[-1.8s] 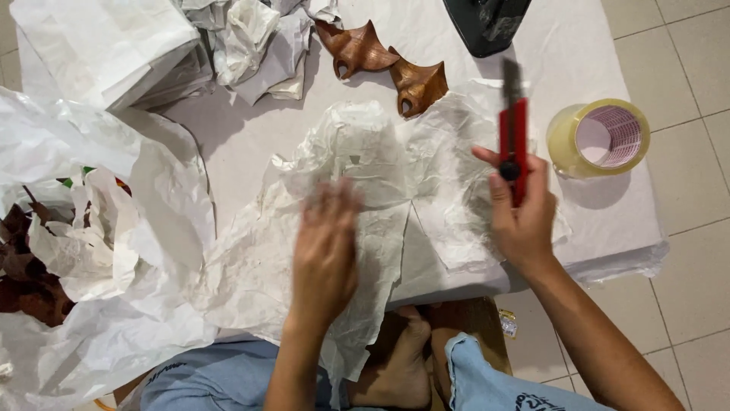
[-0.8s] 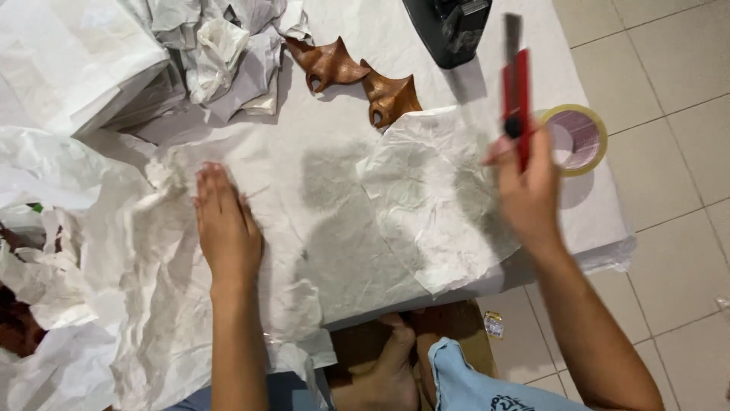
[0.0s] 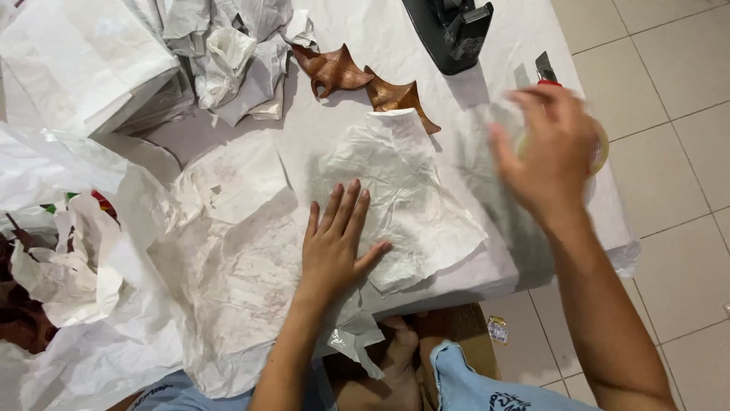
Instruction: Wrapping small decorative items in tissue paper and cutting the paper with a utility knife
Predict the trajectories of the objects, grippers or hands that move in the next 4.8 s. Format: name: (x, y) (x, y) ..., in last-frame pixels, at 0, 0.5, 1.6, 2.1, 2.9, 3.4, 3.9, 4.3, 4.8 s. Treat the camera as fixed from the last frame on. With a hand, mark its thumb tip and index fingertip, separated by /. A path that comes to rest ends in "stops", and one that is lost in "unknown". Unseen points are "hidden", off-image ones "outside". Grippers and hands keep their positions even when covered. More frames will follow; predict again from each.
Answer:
large crumpled tissue sheet: (251, 263) (251, 263) (253, 259) (208, 294) (261, 272) stops
small white tissue sheet: (397, 203) (376, 210) (374, 202) stops
wooden manta ray figurine: (398, 99) (392, 97) (378, 207) (378, 207) (378, 204) (371, 208) (365, 207) stops
left hand: (390, 244)/(366, 190) (379, 257)/(354, 198) (378, 314)/(355, 241) (318, 305)/(278, 244) (376, 246)/(380, 217) (378, 296)/(373, 265) (383, 301)/(381, 272) (384, 291)/(383, 277) (400, 320)/(385, 254)
right hand: (495, 125)/(505, 97) (393, 111)/(411, 95) (432, 241)/(421, 230) (371, 306)/(358, 273) (377, 302)/(372, 285) (406, 214)/(372, 213) (379, 232)/(372, 206) (376, 238)/(366, 213) (387, 251)/(371, 216)

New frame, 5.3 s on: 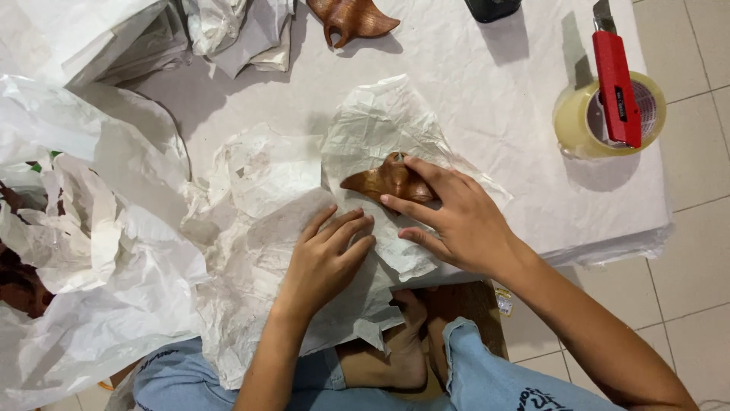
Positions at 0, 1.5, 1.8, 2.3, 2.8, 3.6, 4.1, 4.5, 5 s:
large crumpled tissue sheet: (271, 249) (271, 249) (282, 245) (290, 244) stops
small white tissue sheet: (401, 174) (387, 155) (388, 151) (379, 152) (398, 149) (378, 151) (376, 150) (372, 150) (375, 145)
wooden manta ray figurine: (389, 183) (378, 172) stops
left hand: (364, 239)/(367, 243) (404, 201)/(381, 195) (366, 204)/(326, 170) (414, 221)/(407, 185) (429, 207)/(429, 169) (409, 204)/(405, 162) (359, 202)/(308, 176) (359, 192)/(307, 181) (365, 193)/(328, 167)
right hand: (401, 232)/(384, 200) (427, 175)/(439, 184) (433, 174)/(444, 181) (431, 171)/(444, 176) (459, 190)/(483, 166) (429, 194)/(422, 174) (416, 195)/(398, 165) stops

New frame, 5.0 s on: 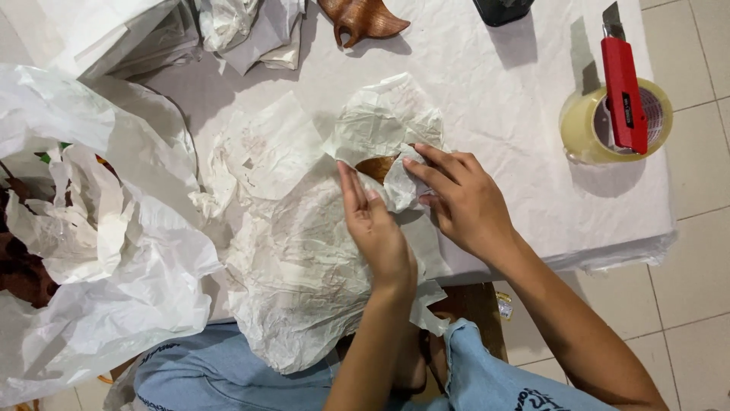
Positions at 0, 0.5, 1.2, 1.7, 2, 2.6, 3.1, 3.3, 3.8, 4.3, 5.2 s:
small white tissue sheet: (386, 143) (391, 133) (391, 137) (406, 143) (408, 153) (405, 153) (413, 154) (413, 154) (409, 164) stops
left hand: (373, 190)/(336, 164) (421, 161)/(360, 145) (347, 167)/(295, 151) (372, 165)/(391, 138) (380, 191)/(397, 156) (422, 205)/(411, 162) (419, 204)/(429, 166) (419, 206)/(439, 176) (413, 204)/(432, 173) (414, 205)/(401, 170) (411, 199)/(426, 174)
right hand: (421, 197)/(406, 165) (426, 192)/(415, 168) (425, 194)/(403, 180) (430, 191)/(404, 181) (426, 195)/(407, 185) (425, 190)/(430, 179) (441, 186)/(449, 121) (437, 192)/(431, 120) (429, 186)/(425, 148) (435, 187)/(420, 195) (433, 183)/(430, 188)

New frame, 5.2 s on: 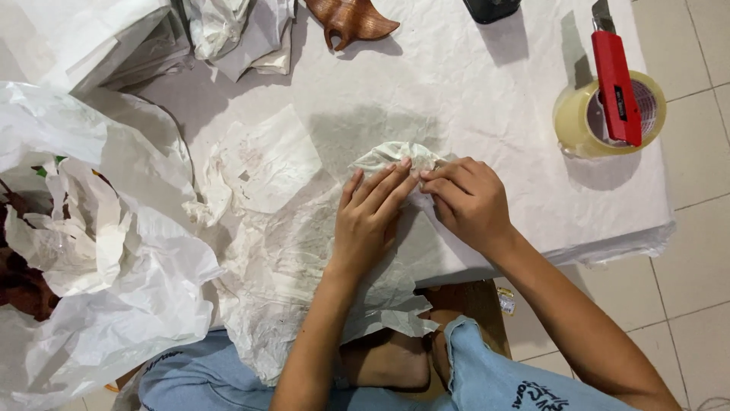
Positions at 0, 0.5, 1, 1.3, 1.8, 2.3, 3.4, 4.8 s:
left hand: (406, 201)/(420, 175) (408, 203)/(422, 179) (407, 203)/(424, 181) (406, 204)/(422, 181) (404, 202)/(420, 182) (410, 204)/(428, 187) (411, 203)/(425, 183) (416, 202)/(414, 189)
right hand: (427, 183)/(425, 188) (425, 191)/(419, 190) (431, 195)/(434, 182) (438, 180)/(446, 182) (434, 188)/(431, 183) (470, 158)/(465, 146) outside (422, 173)/(440, 171)

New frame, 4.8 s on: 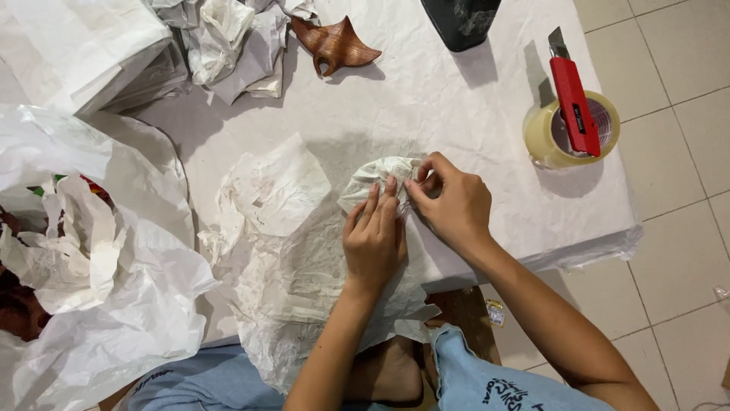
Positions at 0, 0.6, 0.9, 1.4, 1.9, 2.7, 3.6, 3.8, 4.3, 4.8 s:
large crumpled tissue sheet: (306, 260) (306, 260) (306, 260) (306, 260) (306, 260) (306, 260) (306, 260) (306, 260) (285, 273) (299, 255)
small white tissue sheet: (388, 185) (386, 183) (390, 180) (376, 176) (369, 181) (363, 172) outside outside hidden hidden
left hand: (402, 212)/(399, 200) (400, 212)/(400, 185) (396, 208)/(394, 178) (387, 202)/(386, 174) (385, 201)/(385, 176) (374, 192)/(379, 168) outside (261, 103)/(264, 87) (275, 276)/(254, 241) (280, 261)/(247, 228)
right hand: (407, 186)/(422, 183) (413, 191)/(434, 198) (420, 191)/(418, 191) (399, 174)/(404, 184) (394, 169)/(389, 169) (390, 186)/(379, 165) (429, 142)/(427, 118) (425, 148)/(422, 124) (309, 275)/(293, 227) (322, 251)/(313, 198)

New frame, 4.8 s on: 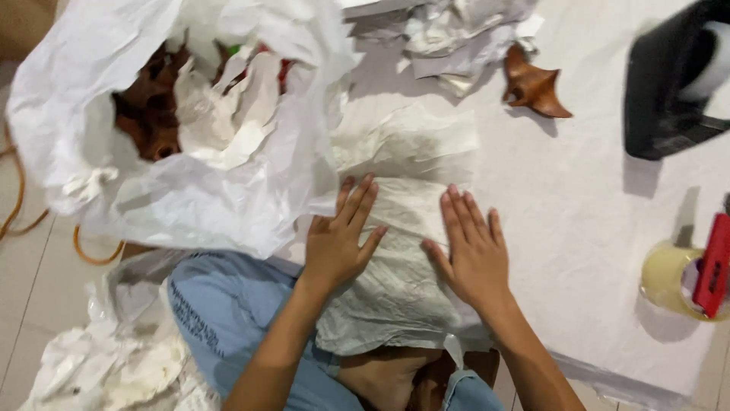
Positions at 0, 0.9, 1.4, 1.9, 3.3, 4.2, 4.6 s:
large crumpled tissue sheet: (401, 234) (433, 228) (428, 231) (431, 231) (431, 231) (431, 231) (435, 226)
left hand: (387, 229)/(378, 185) (371, 210)/(357, 171) (337, 208)/(332, 172) (120, 232)/(120, 216) outside (320, 342)/(321, 336) (445, 200)/(446, 156)
right hand: (421, 243)/(442, 195) (454, 244)/(480, 200) (453, 244)/(476, 201) (457, 247)/(479, 204) (488, 221)/(515, 241) (457, 231)/(490, 189) (469, 233)/(497, 192)

